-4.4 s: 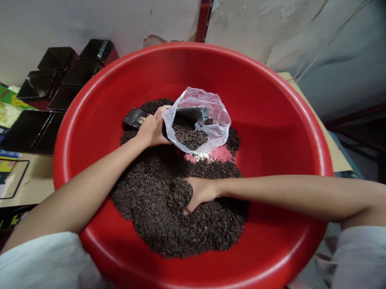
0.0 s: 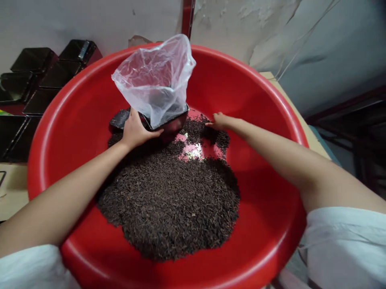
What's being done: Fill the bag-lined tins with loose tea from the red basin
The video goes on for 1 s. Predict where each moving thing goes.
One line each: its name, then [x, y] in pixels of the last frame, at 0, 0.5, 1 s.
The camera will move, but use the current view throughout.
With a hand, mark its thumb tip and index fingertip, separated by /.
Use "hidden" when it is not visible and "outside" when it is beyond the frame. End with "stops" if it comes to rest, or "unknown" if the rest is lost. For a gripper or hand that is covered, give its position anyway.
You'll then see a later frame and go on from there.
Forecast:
right hand: [205, 123]/[211, 118] [175, 168]/[176, 147] [174, 218]/[165, 182]

